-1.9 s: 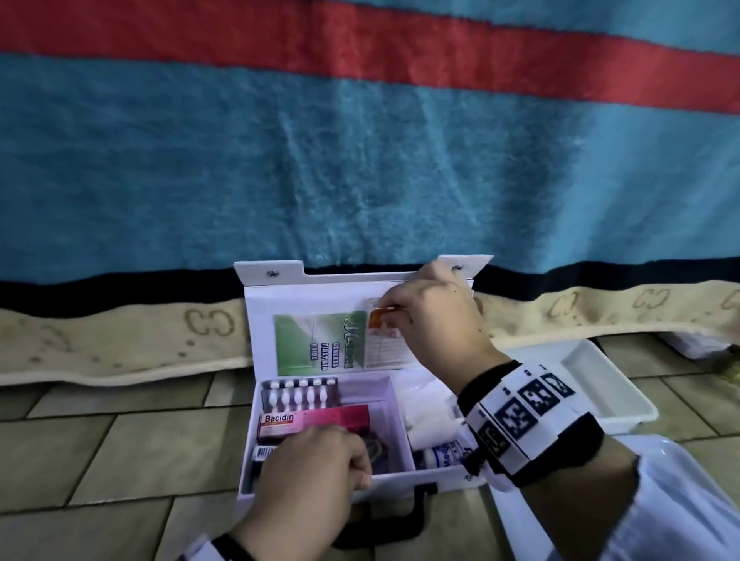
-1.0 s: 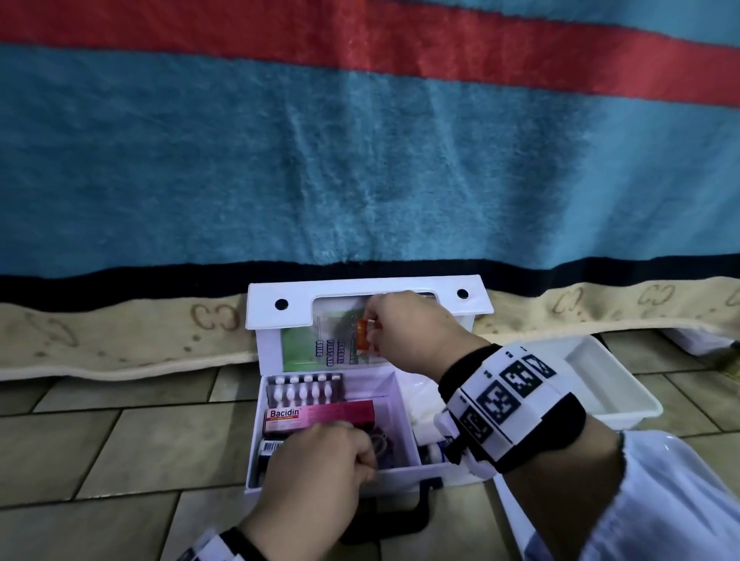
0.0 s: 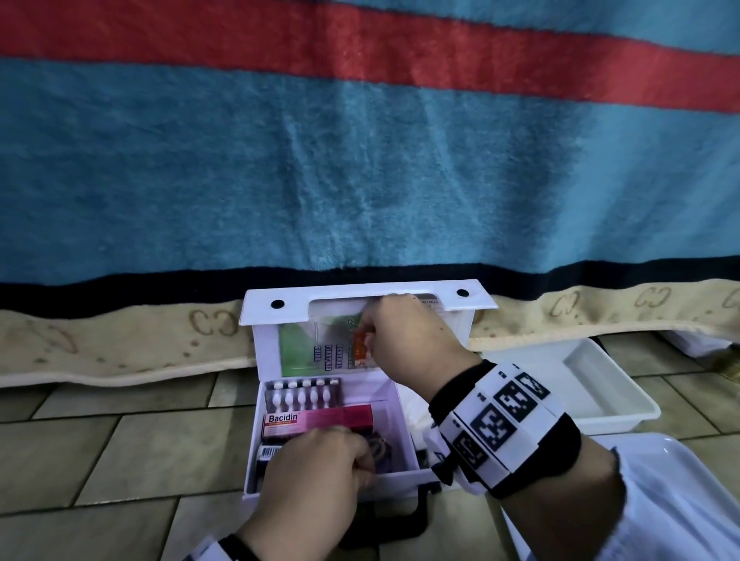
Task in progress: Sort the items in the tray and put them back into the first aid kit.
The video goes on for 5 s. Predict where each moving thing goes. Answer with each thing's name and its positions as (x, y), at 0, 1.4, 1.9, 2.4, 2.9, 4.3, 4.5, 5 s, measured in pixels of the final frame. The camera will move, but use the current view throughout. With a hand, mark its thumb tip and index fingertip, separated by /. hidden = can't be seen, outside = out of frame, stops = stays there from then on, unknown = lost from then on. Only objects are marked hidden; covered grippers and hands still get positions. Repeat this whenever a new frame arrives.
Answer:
orange adhesive bandage packet: hidden (613, 555) (640, 543) (544, 466) (418, 296) (397, 342) stops
left hand: (380, 463)/(379, 448) (378, 478)/(376, 490) (377, 479)/(377, 491) (380, 474)/(376, 486) (373, 463)/(373, 458) stops
right hand: (377, 331)/(358, 333) (636, 559)/(593, 498) (641, 546)/(638, 545) (535, 471)/(536, 465) (433, 284)/(423, 289) (404, 316)/(388, 316) (401, 319)/(395, 321) (401, 321)/(398, 321)

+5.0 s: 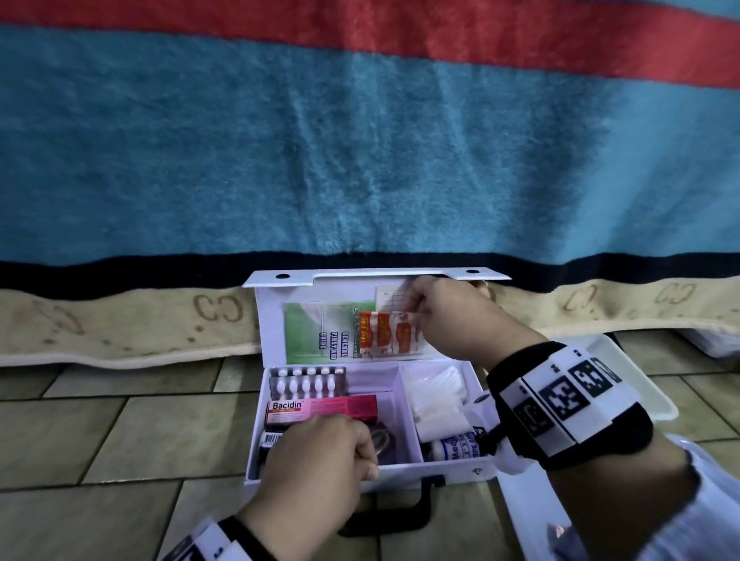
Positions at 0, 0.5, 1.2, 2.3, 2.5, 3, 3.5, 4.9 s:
orange adhesive bandage packet: (575, 537) (575, 537) (575, 537) (596, 510) (547, 449) (436, 310) (432, 300) (385, 320)
left hand: (381, 453)/(379, 446) (378, 452)/(377, 462) (378, 467)/(376, 478) (379, 467)/(375, 478) (381, 464)/(375, 475) (379, 454)/(375, 470) (386, 453)/(374, 463) (383, 455)/(380, 462)
right hand: (409, 311)/(406, 311) (427, 329)/(413, 298) outside/(618, 516) (626, 525)/(612, 512) (564, 472)/(571, 472) (435, 324)/(448, 316) (427, 297)/(427, 295) (377, 298)/(377, 300)

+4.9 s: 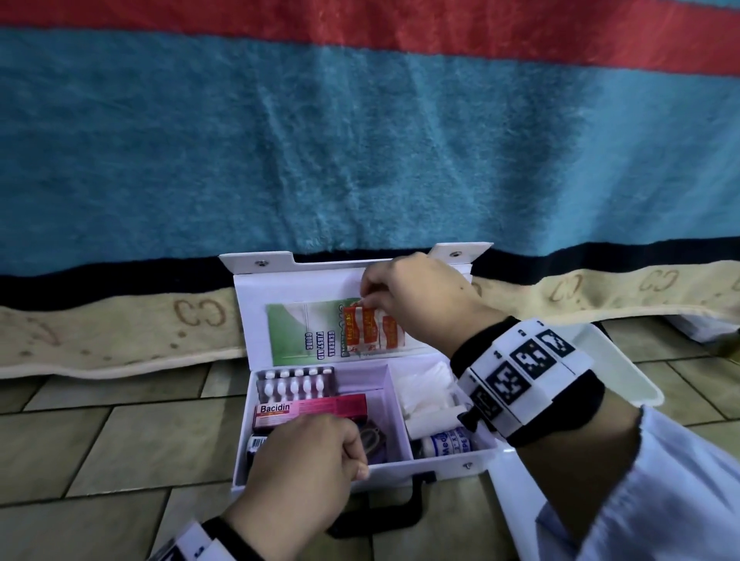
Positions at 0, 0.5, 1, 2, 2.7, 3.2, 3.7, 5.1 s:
orange adhesive bandage packet: (372, 318) (376, 313) (380, 310) (409, 322) (410, 324) (401, 323) stops
right hand: (361, 297)/(362, 298) (376, 293)/(367, 303) (389, 286)/(381, 295) (409, 291)/(423, 308) (406, 303)/(401, 297) (387, 313)/(369, 295) (399, 309)/(374, 304) (412, 314)/(387, 312)

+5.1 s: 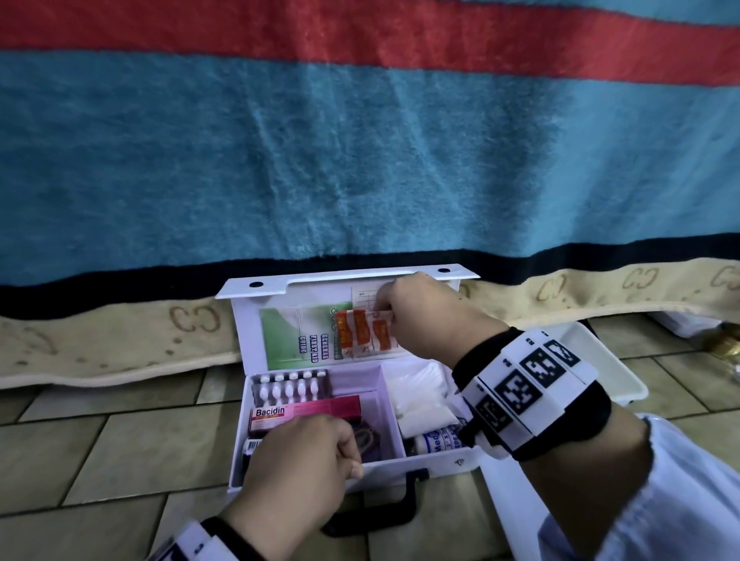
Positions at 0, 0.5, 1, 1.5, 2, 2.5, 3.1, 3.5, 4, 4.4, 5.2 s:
orange adhesive bandage packet: hidden (620, 517) (611, 515) (647, 513) (471, 421) (410, 290) (403, 315) (402, 321) (405, 328) stops
right hand: (402, 315)/(378, 314) (560, 413)/(540, 387) (620, 511)/(578, 480) (640, 503)/(624, 510) (475, 394)/(471, 398) (418, 276)/(411, 273) (404, 294)/(394, 289) (411, 291)/(393, 297) (400, 312)/(403, 315) (414, 313)/(397, 294) (620, 538)/(574, 493)

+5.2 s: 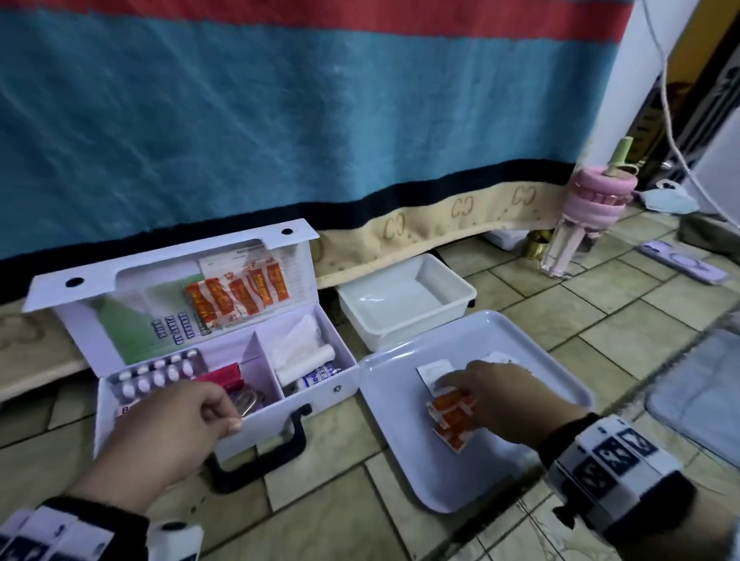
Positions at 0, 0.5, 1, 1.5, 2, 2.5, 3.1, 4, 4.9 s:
orange adhesive bandage packet: (450, 408) (440, 411) (450, 400) (324, 326) (273, 256) (278, 265) (286, 279) stops
orange adhesive bandage packet: (454, 426) (454, 426) (454, 426) (454, 426) (454, 426) (454, 426) (454, 426) (451, 421) (133, 285)
left hand: (243, 419)/(234, 430) (243, 423)/(237, 433) (244, 421)/(237, 430) (246, 413)/(235, 424) (247, 407)/(236, 413) (244, 408)/(238, 412) (244, 411)/(230, 420) (244, 419)/(237, 428) (75, 342)/(55, 272)
right hand: (463, 403)/(433, 383) (448, 395)/(431, 392) (449, 400)/(443, 400) (327, 326)/(321, 326) (276, 245)/(261, 249) (285, 236)/(268, 248) (287, 263)/(263, 254) (443, 396)/(435, 402) (128, 291)/(115, 293)

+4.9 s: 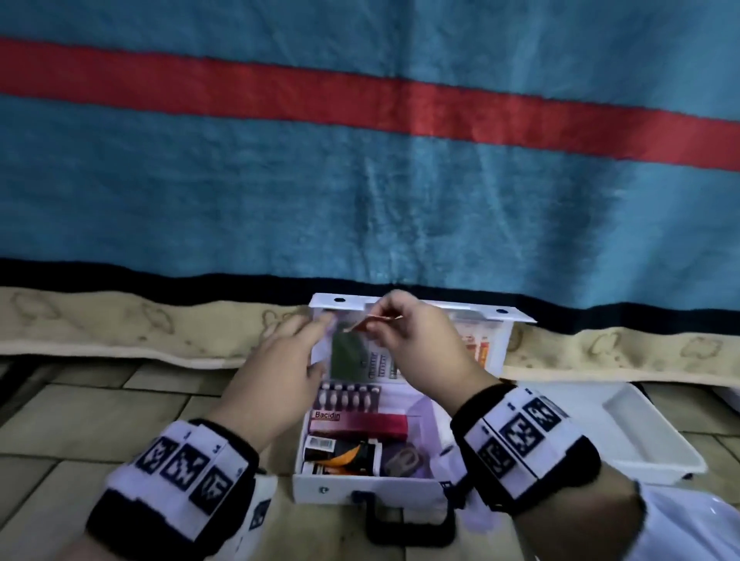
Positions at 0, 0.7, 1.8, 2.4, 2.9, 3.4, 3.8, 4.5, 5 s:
orange adhesive bandage packet: (370, 322) (351, 323) (344, 344) (341, 351) (350, 346) stops
orange adhesive bandage packet: outside outside outside outside outside outside outside (535, 478) (391, 298)
left hand: (325, 352)/(332, 297) (316, 336)/(328, 273) (315, 338)/(323, 276) (316, 342)/(325, 275) (318, 363)/(325, 296) (481, 491)/(472, 482) (452, 471)/(475, 478) (415, 470)/(415, 466) (380, 471)/(374, 462)
right hand: (370, 328)/(371, 329) (347, 311)/(343, 309) (359, 361)/(338, 339) (349, 325)/(328, 317) (437, 312)/(433, 296) outside outside/(552, 529) (513, 473)/(514, 474) (403, 300)/(396, 300)

